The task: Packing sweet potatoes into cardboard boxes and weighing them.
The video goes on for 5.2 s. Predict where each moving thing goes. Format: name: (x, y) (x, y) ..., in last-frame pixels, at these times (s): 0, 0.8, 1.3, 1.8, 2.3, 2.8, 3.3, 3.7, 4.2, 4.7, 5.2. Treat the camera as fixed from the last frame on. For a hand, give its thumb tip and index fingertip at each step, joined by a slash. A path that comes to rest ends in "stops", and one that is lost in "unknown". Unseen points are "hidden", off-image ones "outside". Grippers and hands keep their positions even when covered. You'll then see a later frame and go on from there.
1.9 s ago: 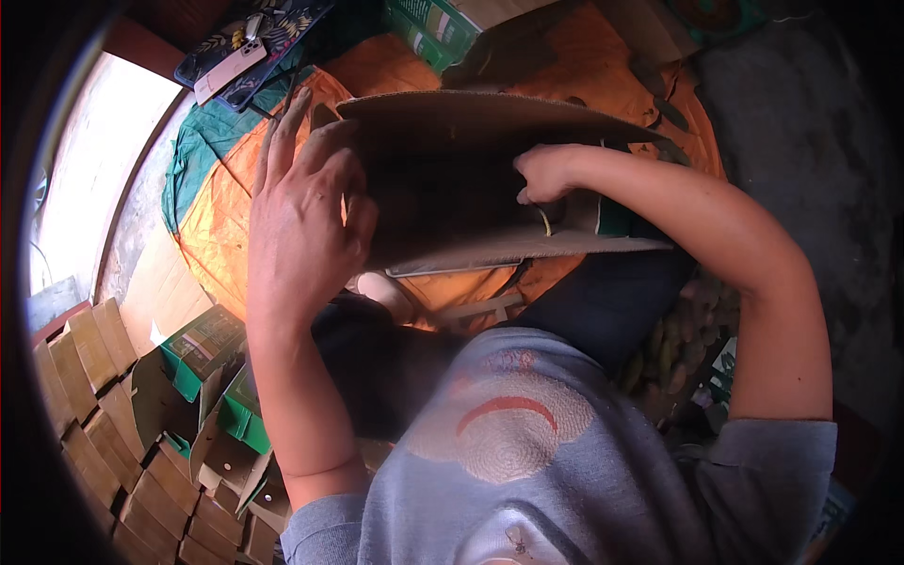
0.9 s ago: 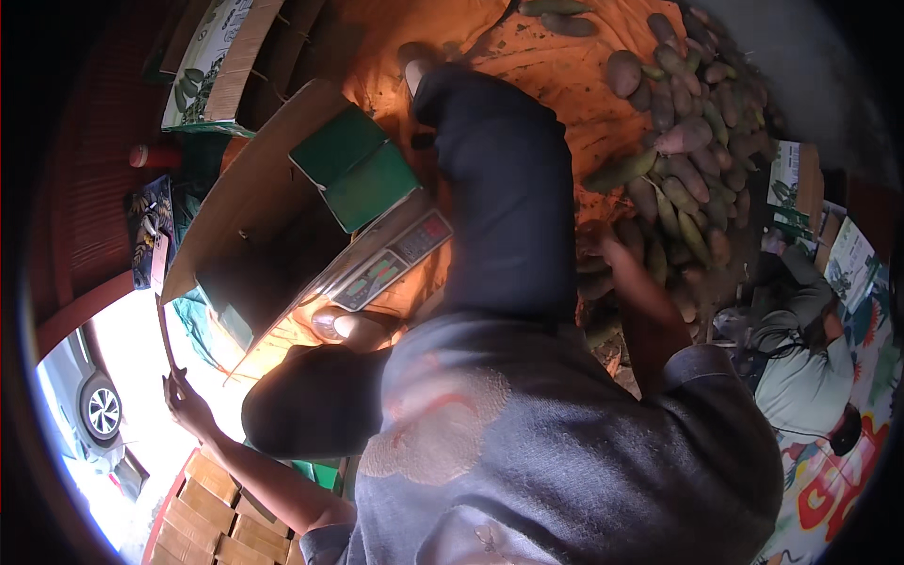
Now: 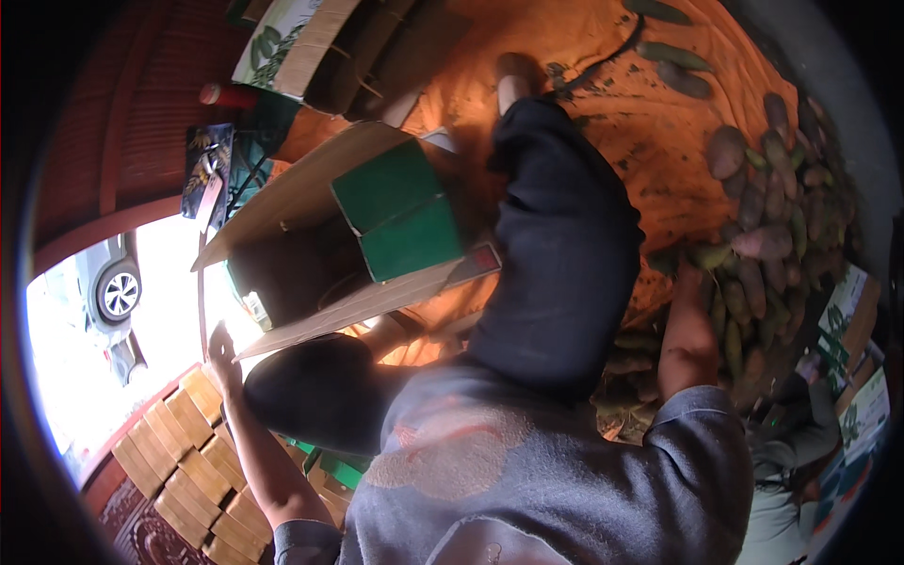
open cardboard box with green flaps: (339, 240) (339, 240) (334, 234) (312, 248) (314, 249) (318, 242) (321, 244) (334, 236) stops
large thick green sweet potato: (688, 258) (727, 233) (184, 200) (258, 298) hidden hidden hidden hidden hidden hidden hidden
left hand: (218, 337)/(215, 321) (193, 309)/(186, 292) (236, 321)/(229, 315) (210, 335)/(200, 321) (211, 338)/(200, 322) (213, 338)/(205, 320) (212, 332)/(208, 318) (178, 329)/(177, 317) (191, 319)/(196, 309) (229, 319)/(235, 309) (232, 326)/(235, 311)
right hand: (669, 245)/(681, 246) (726, 235)/(721, 221) (186, 256)/(207, 64) (328, 280)/(308, 240) (387, 257)/(367, 221) (377, 265)/(355, 237) (302, 277)/(286, 248) (666, 173)/(663, 152) (596, 303)/(591, 302) (596, 312)/(602, 309) (710, 300)/(719, 278)

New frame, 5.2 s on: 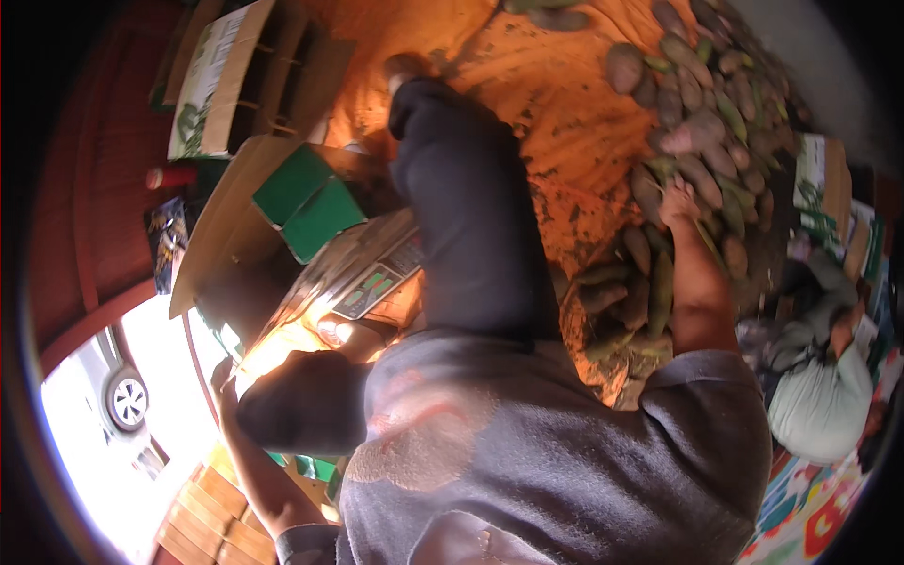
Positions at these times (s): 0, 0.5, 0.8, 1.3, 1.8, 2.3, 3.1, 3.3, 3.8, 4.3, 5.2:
short olive-brown sweet potato: hidden hidden hidden hidden (615, 84) (219, 298) hidden hidden hidden hidden hidden
left hand: (228, 368)/(229, 356) (227, 372)/(229, 362) (223, 381)/(223, 365) (183, 357)/(173, 342) (219, 342)/(213, 337) (205, 355)/(193, 339) (201, 342)/(193, 329) (199, 339)/(193, 327) (161, 378)/(155, 368) (232, 365)/(232, 356) (238, 370)/(240, 361)
right hand: (668, 203)/(669, 180) (679, 203)/(673, 178) (675, 200)/(668, 182) (636, 228)/(634, 194) (645, 109)/(658, 53) (229, 300)/(201, 275) (568, 90)/(578, 66) (597, 173)/(600, 152) (552, 211)/(556, 198) (543, 216)/(546, 211) (638, 212)/(655, 196)

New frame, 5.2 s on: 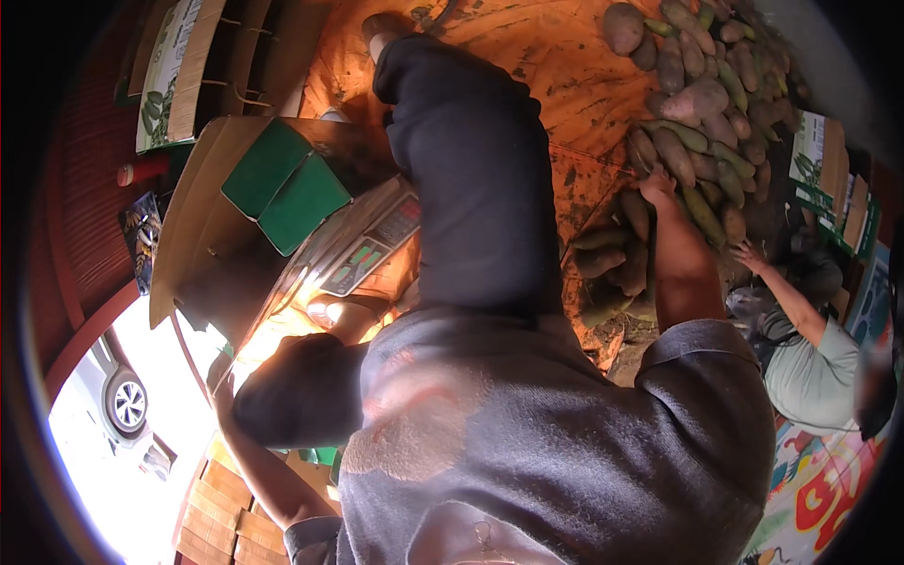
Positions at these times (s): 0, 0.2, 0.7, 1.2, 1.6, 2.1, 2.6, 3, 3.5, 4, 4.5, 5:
long green sweet potato with root tail: (644, 150) (650, 155) (634, 156) (659, 53) (197, 146) (187, 317) hidden hidden hidden hidden hidden hidden
smooth green sweet potato: hidden hidden hidden hidden hidden hidden hidden hidden hidden (656, 265) (656, 265) (665, 232)
left hand: (229, 360)/(230, 349) (229, 358)/(229, 349) (209, 359)/(206, 348) (199, 343)/(193, 331) (204, 360)/(201, 357) (209, 379)/(198, 377) (202, 368)/(192, 364) (163, 355)/(158, 347) (162, 343)/(159, 334) (170, 345)/(169, 336) (176, 360)/(177, 352) (186, 356)/(188, 349)
right hand: (642, 179)/(659, 164) (648, 188)/(654, 170) (662, 182)/(662, 178) (738, 71)/(734, 61) unknown

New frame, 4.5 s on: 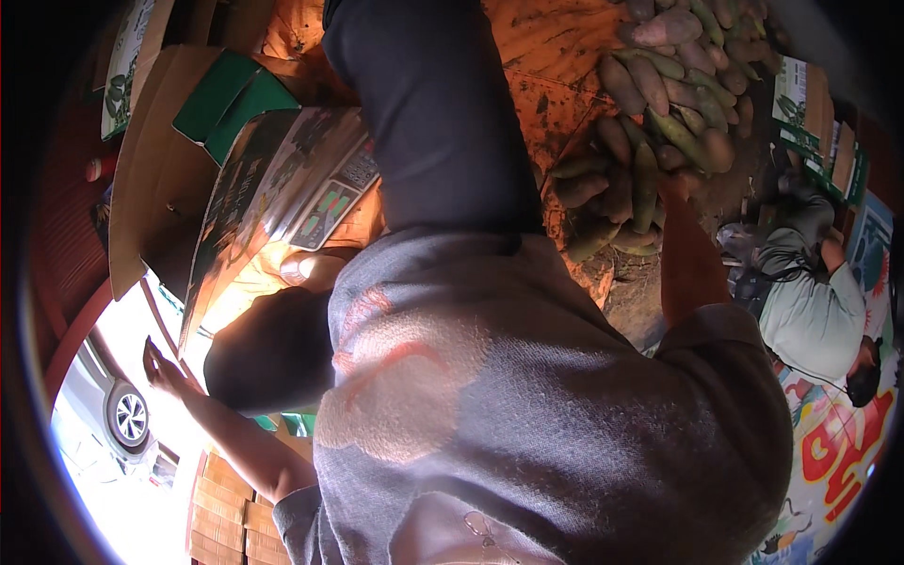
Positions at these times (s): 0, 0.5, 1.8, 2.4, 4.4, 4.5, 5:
open cardboard box with green flaps: (226, 184) (226, 184) (215, 177) (197, 204) (233, 179) stops
smooth green sweet potato: (644, 184) (650, 149) hidden (173, 249) hidden hidden hidden
left hand: (150, 341)/(151, 333) (161, 336)/(163, 330) (163, 295)/(160, 289) (158, 328)/(145, 323) (200, 324)/(200, 316) (199, 327)/(199, 318) (191, 331)/(192, 320)

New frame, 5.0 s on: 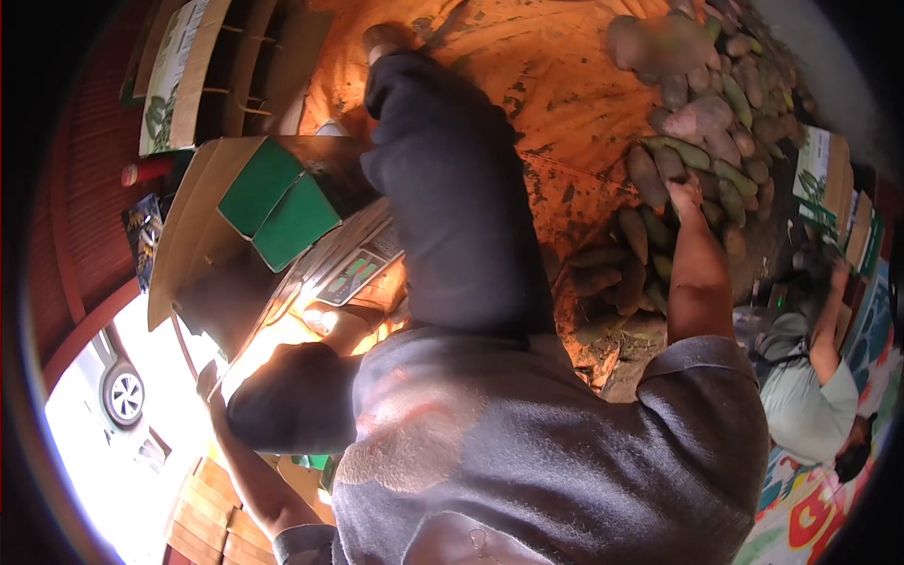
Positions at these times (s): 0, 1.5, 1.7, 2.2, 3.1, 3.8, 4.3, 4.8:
open cardboard box with green flaps: (266, 247) (266, 242) (258, 246) (248, 252) (254, 260) stops
oblong brown sweet potato: (671, 167) (631, 63) (368, 30) (202, 337) hidden hidden hidden hidden
left hand: (211, 364)/(212, 353) (197, 350)/(192, 347) (185, 361)/(181, 359) (185, 369)/(163, 348) (155, 353)/(146, 344) (153, 355)/(146, 346) (149, 367)/(143, 360) (151, 367)/(145, 364)
right hand: (670, 176)/(693, 172) (643, 97)/(668, 40) (410, 144)/outside (237, 305)/(209, 277) (628, 149)/(624, 139) (611, 119)/(612, 100) (219, 291)/(200, 267) (263, 326)/(261, 318)

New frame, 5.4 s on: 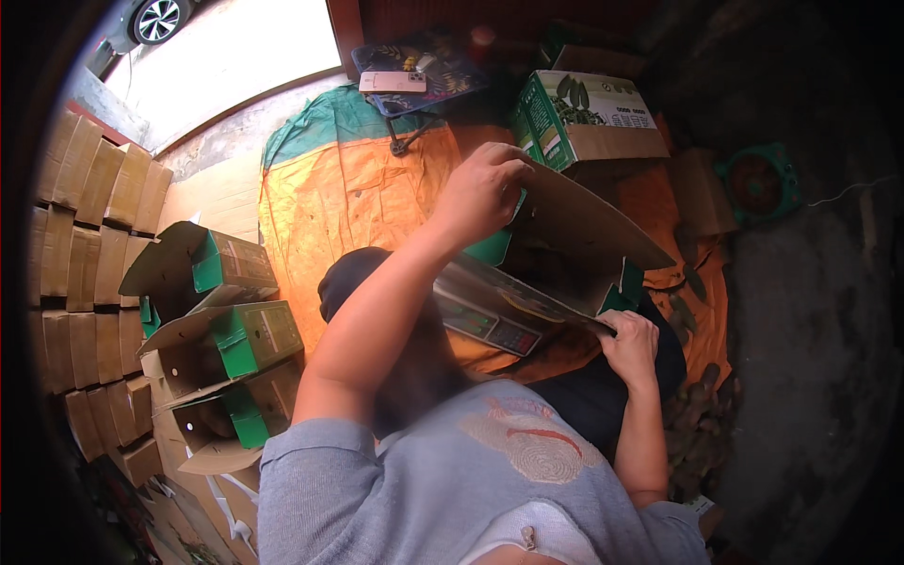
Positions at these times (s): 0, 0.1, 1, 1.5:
open cardboard box with green flaps: (548, 251) (546, 254) (559, 249) (523, 188)
left hand: (514, 182)/(529, 175) (513, 185)/(530, 170) (553, 178)/(552, 183) (419, 106)/(428, 104)
right hand: (600, 325)/(604, 319) (598, 323)/(604, 318) (603, 323)/(600, 317) (597, 218)/(579, 212)

